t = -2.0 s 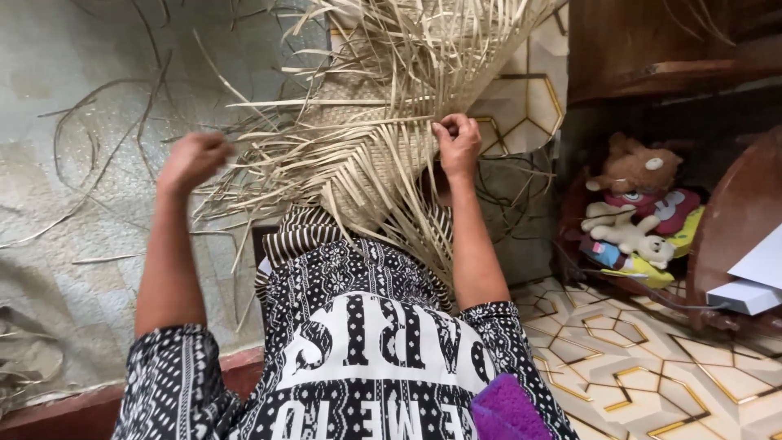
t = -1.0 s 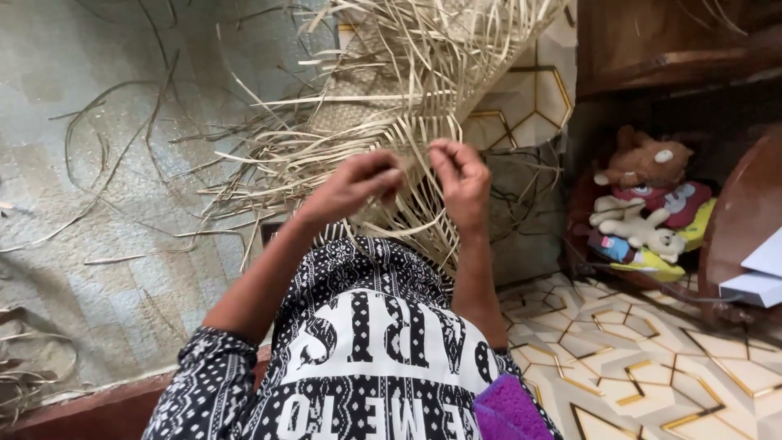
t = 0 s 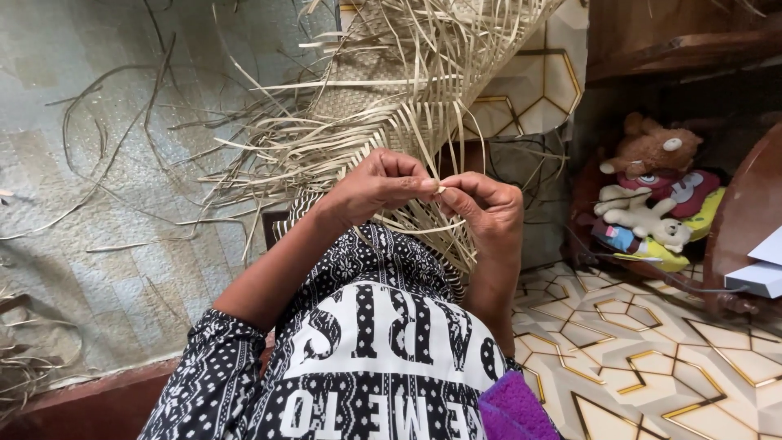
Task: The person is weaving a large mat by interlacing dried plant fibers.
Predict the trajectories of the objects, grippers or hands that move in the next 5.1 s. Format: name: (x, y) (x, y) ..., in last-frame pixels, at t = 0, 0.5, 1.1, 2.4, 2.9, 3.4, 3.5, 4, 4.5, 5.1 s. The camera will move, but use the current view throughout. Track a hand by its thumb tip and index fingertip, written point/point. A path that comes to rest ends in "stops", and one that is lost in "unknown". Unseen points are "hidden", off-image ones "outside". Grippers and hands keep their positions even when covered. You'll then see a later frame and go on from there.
long dried fiber strip: (445, 188) (454, 190) (455, 186) (468, 164) (457, 159) (429, 157) (420, 155) (345, 155) (401, 163) (437, 176)
left hand: (431, 184)/(431, 195) (443, 184)/(440, 198) (447, 185)/(443, 194) (452, 166)/(456, 161) (436, 155)/(439, 160) (380, 128)/(394, 136) (370, 124)/(385, 131) (281, 121)/(301, 129) (386, 158)/(390, 157) (435, 175)/(436, 174)
right hand: (444, 191)/(443, 189) (455, 193)/(452, 192) (455, 189)/(455, 187) (468, 170)/(458, 171) (449, 164)/(437, 167) (436, 157)/(426, 156) (424, 155)/(415, 155) (353, 156)/(349, 154) (410, 173)/(404, 189) (431, 196)/(429, 209)

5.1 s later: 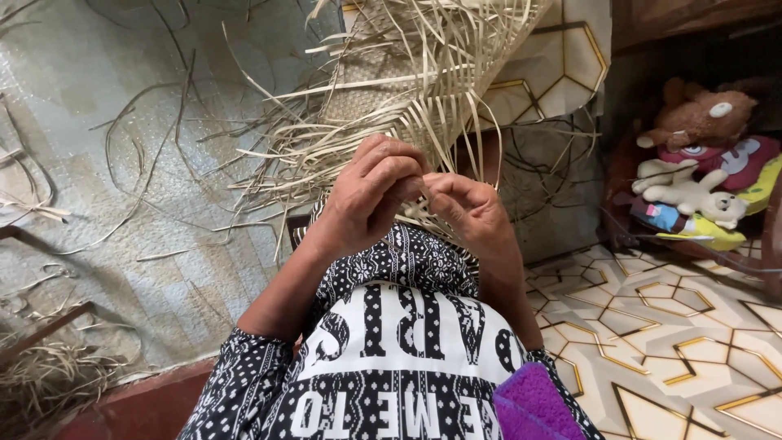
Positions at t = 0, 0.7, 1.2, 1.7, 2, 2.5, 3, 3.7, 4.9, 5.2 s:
woven straw mat: (418, 82) (418, 82) (418, 82) (418, 82) (418, 82) (418, 82) (429, 78) (428, 79) (434, 78) (437, 79)
long dried fiber strip: (428, 178) (427, 186) (433, 179) (412, 163) (289, 118) hidden hidden hidden hidden hidden
left hand: (421, 179)/(424, 177) (407, 165)/(407, 177) (419, 164)/(422, 174) (342, 127)/(359, 147) (199, 93)/(223, 105) (371, 114)/(372, 96) (415, 112)/(418, 115) (419, 127)/(427, 129) (416, 124)/(413, 127) (418, 119)/(418, 121)
right hand: (427, 198)/(427, 211) (428, 181)/(433, 197) (438, 183)/(442, 198) (473, 179)/(475, 194) (519, 173)/(519, 182) (502, 159)/(510, 151) (449, 126)/(448, 119) (436, 116)/(436, 127) (418, 215)/(432, 212) (472, 201)/(466, 186)

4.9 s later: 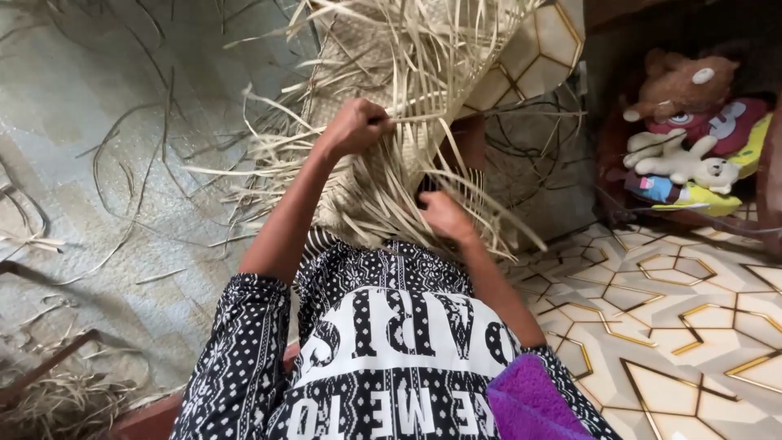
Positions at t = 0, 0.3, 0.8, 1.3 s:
right hand: (406, 220)/(420, 216) (448, 205)/(441, 190) (408, 138)/(402, 141) (433, 101)/(428, 99)

